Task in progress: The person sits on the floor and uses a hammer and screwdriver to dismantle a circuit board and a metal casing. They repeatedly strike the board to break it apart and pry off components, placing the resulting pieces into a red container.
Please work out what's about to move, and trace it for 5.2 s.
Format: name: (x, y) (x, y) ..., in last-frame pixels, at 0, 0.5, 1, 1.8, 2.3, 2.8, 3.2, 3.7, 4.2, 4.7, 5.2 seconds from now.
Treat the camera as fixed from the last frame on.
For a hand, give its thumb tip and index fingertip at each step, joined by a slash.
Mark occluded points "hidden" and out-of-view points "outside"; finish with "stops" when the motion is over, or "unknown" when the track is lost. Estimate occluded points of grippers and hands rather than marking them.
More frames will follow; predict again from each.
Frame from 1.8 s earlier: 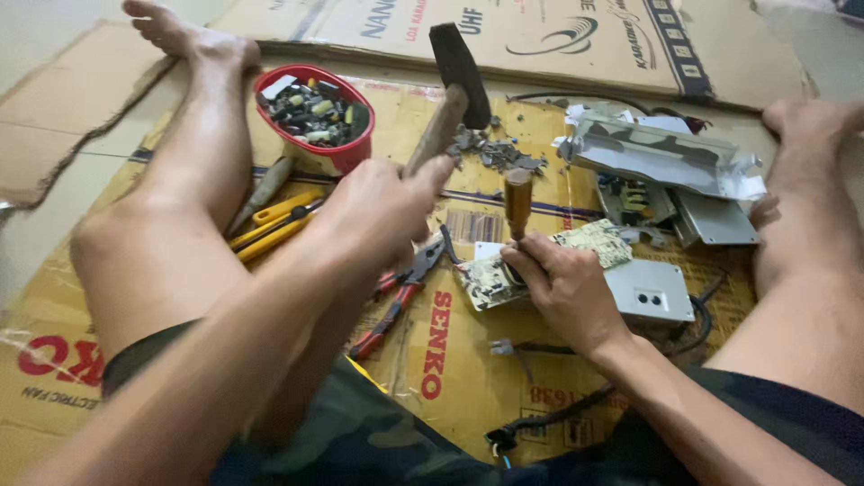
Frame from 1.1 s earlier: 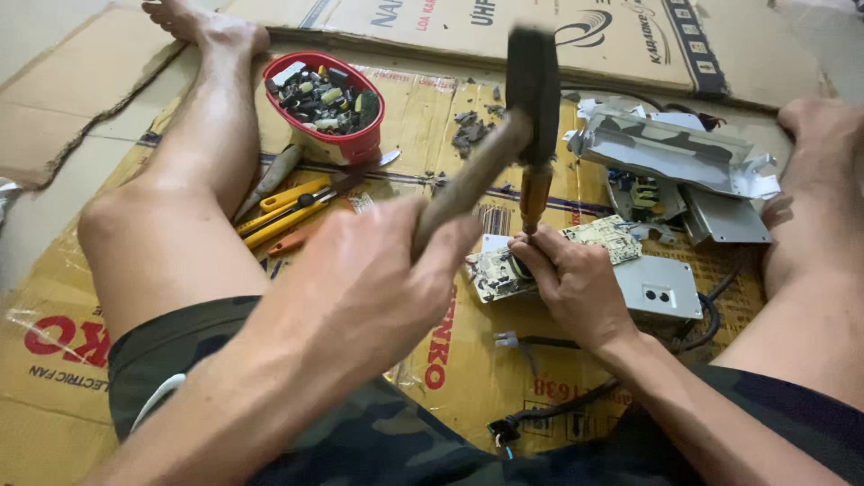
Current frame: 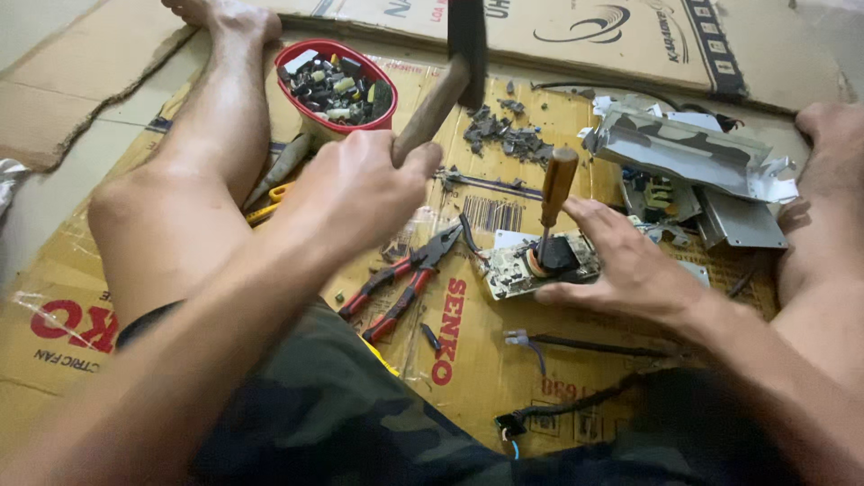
wooden-handled hammer: (421, 124) (390, 247) stops
amber-handled screwdriver: (549, 216) (479, 219) (472, 247) (496, 261) (499, 262) (502, 262) (500, 263) (498, 263) hidden hidden hidden
circuit board with black transformer: (560, 262) (556, 263) (554, 266) (561, 266) (556, 266) (563, 266) (577, 269) (561, 264) (533, 241) (543, 239) (573, 274)
left hand: (431, 150)/(397, 190) (469, 202)/(454, 170) (477, 221)/(477, 226) (485, 266)/(475, 284) (522, 254)/(497, 269) (499, 270)/(480, 289) (580, 233)/(552, 214) (485, 268)/(478, 280) (497, 249)/(496, 251) (498, 222)/(518, 221) (523, 214)/(524, 231)
right hand: (545, 302)/(563, 203) (549, 286)/(550, 234) (542, 286)/(556, 240) (537, 280)/(552, 239) (543, 287)/(550, 244) (537, 287)/(549, 242) (546, 279)/(558, 244) (543, 289)/(554, 245) (528, 247)/(564, 240) (551, 228)/(561, 240) (563, 234)/(576, 268)

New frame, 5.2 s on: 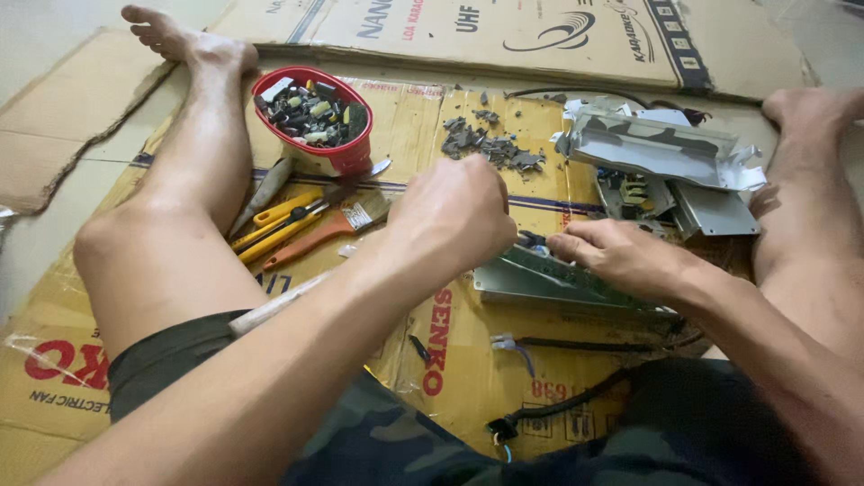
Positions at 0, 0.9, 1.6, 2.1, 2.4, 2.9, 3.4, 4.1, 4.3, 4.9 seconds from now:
amber-handled screwdriver: hidden (488, 285) (483, 255) (488, 268) (493, 273) (503, 284) (481, 296) (506, 269) hidden hidden
circuit board with black transformer: (556, 270) (536, 279) (513, 255) (496, 254) (495, 249) (495, 255) (489, 262) (500, 255) (519, 254) (543, 253)
left hand: (496, 216)/(501, 231) (493, 292)/(483, 325) (472, 260)/(464, 283) (482, 270)/(475, 291) (480, 267)/(465, 288) (482, 290)/(482, 309) (472, 304)/(467, 331) (495, 277)/(480, 292) (494, 251)/(480, 255) (556, 162)/(548, 185)
right hand: (543, 232)/(559, 264) (526, 266)/(545, 244) (496, 280)/(522, 220) (503, 286)/(537, 225) (522, 278)/(535, 226) (509, 287)/(560, 259) (500, 302)/(545, 270) (515, 272)/(547, 264) (521, 269)/(550, 274) (532, 251)/(550, 237)

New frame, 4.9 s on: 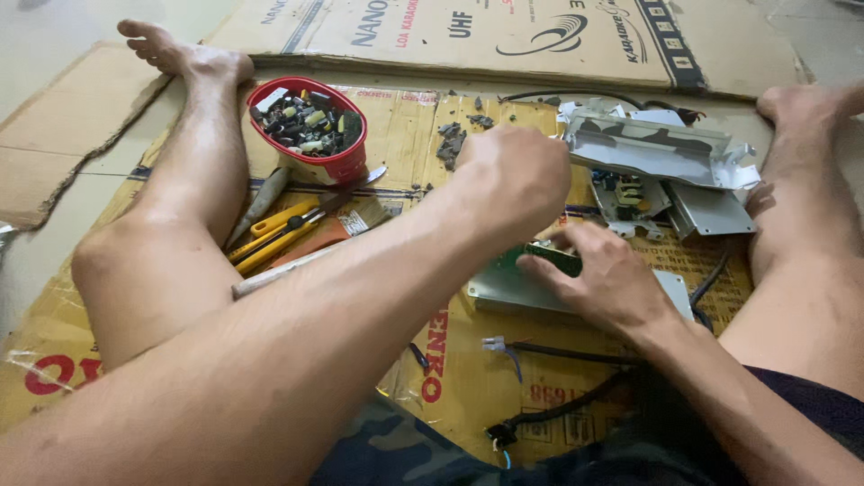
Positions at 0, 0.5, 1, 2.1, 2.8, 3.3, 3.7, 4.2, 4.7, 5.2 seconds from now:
amber-handled screwdriver: hidden hidden (577, 205) (575, 190) (578, 200) (611, 191) (647, 172) (589, 175) (562, 175) (564, 175)
circuit board with black transformer: (537, 259) (525, 275) (522, 271) (520, 269) (500, 259) (523, 258) (514, 232) (500, 241) stops
left hand: (547, 168)/(540, 191) (537, 224)/(544, 189) (513, 286)/(498, 211) (475, 255)/(497, 252) (459, 248)/(445, 204) (450, 252)/(475, 227) (473, 224)/(483, 226) (451, 242)/(471, 233) (449, 244)/(469, 234) (447, 246)/(460, 239)
right hand: (526, 258)/(545, 242) (524, 227)/(534, 243) (540, 219)/(549, 229) (542, 211)/(542, 231) (546, 222)/(556, 230) (581, 199)/(576, 216) (606, 175)/(602, 196) (558, 186)/(558, 203) (537, 196)/(551, 215) (533, 187)/(546, 206)

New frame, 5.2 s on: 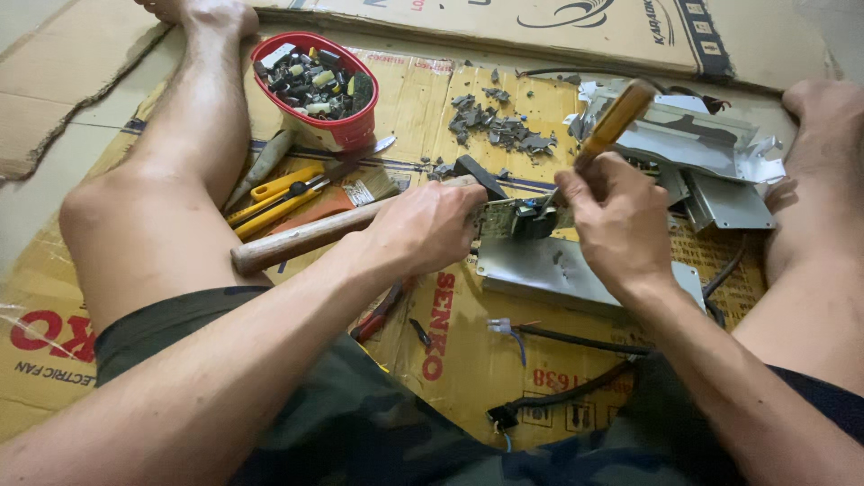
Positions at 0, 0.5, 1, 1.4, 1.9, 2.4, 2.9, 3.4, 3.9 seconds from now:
wooden-handled hammer: (358, 219) (358, 219) (358, 219) (358, 219) (358, 219) (358, 219) (358, 219) (406, 206) (528, 155)
amber-handled screwdriver: (590, 151) (582, 149) (567, 155) (609, 150) (606, 165) (635, 207) (636, 230) stops
circuit board with black transformer: (513, 217) (513, 215) (496, 218) (515, 248) (503, 255) (506, 265) (503, 263) stops
left hand: (459, 220)/(472, 214) (465, 213)/(477, 215) (449, 210)/(470, 205) (469, 250)/(475, 237) (471, 259)/(478, 238) (455, 239)/(484, 232) (451, 240)/(482, 233) (427, 224)/(409, 203) (509, 168)/(490, 214)
right hand: (556, 162)/(567, 184) (551, 173)/(559, 188) (533, 175)/(541, 189) (584, 184)/(584, 185) (566, 185)/(572, 195) (593, 211)/(592, 216) (587, 237)/(589, 245) (579, 241)/(575, 254) (575, 235)/(583, 265)

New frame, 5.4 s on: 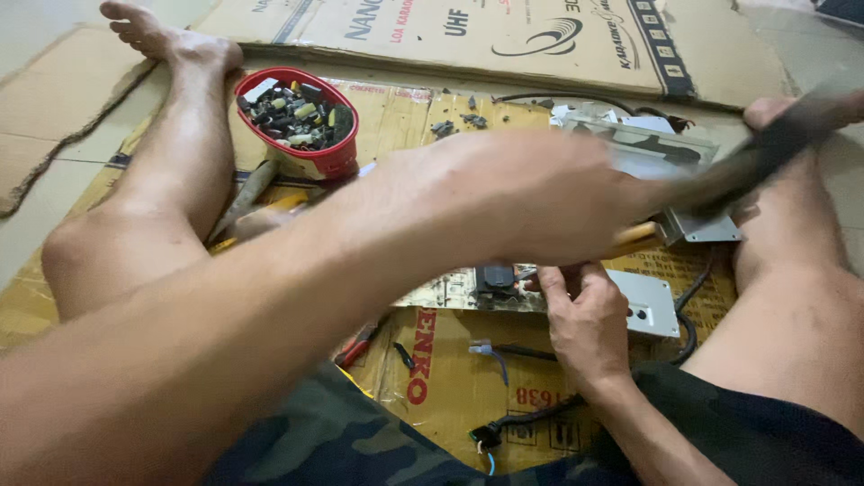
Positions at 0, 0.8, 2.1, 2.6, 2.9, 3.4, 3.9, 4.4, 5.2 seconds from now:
wooden-handled hammer: (689, 189) (471, 236) (378, 238) stops
amber-handled screwdriver: (607, 246) (592, 251) (558, 238) (612, 227) (593, 215) (557, 188) (536, 172) (562, 212) (507, 192)
circuit board with black transformer: (470, 286) (470, 286) (486, 282) (471, 244) (502, 244) (496, 242) (490, 246) (491, 250) (490, 266)
left hand: (607, 206)/(727, 178) (462, 225)/(446, 259) (477, 297)/(450, 281) (452, 296)/(440, 270) (475, 306)/(475, 287) (460, 305)/(463, 280) (459, 301)/(458, 277) (450, 286)/(466, 277) (431, 203)/(427, 161)
right hand: (542, 258)/(542, 281) (545, 258)/(541, 274) (520, 232)/(518, 243) (573, 226)/(564, 238) (555, 221)/(548, 233) (529, 209)/(527, 221) (507, 199)/(514, 213) (532, 222)/(538, 230) (515, 227)/(521, 237)

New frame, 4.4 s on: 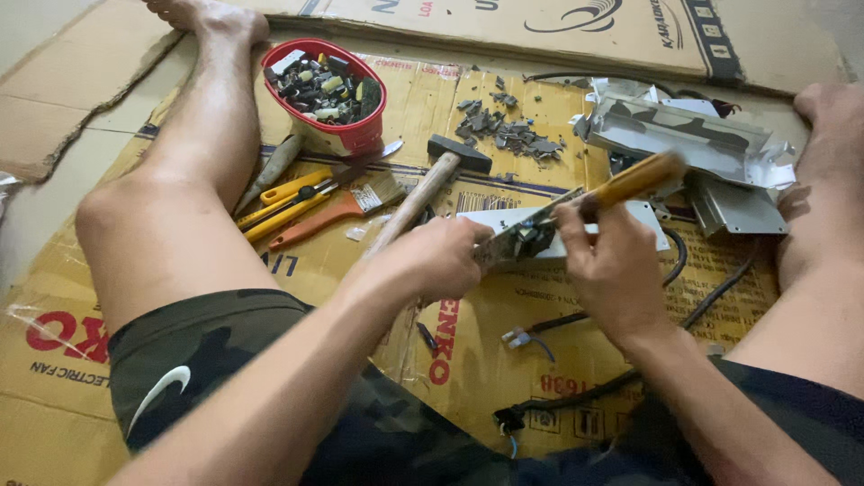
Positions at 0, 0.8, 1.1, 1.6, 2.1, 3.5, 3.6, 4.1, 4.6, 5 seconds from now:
amber-handled screwdriver: (601, 196) (539, 174) (506, 236) (479, 252) (495, 230) (494, 270) (496, 269) hidden hidden hidden
circuit board with black transformer: (520, 235) (517, 251) (522, 252) (497, 230) (517, 237) (490, 218) (489, 218) (493, 218) (491, 214) (497, 209)
left hand: (477, 269)/(493, 261) (461, 184)/(458, 139) (498, 239)/(497, 240) (473, 270)/(474, 261) (482, 228)/(481, 237) (489, 273)/(503, 259) (492, 267)/(498, 259) (492, 283)/(500, 276) (494, 266)/(509, 274) (498, 267)/(497, 267)
right hand: (567, 206)/(573, 215) (546, 211)/(552, 223) (532, 234)/(538, 232) (533, 245)/(552, 221) (533, 241)/(548, 219) (515, 263)/(543, 220) (515, 262)/(543, 221) (522, 268)/(544, 224) stops

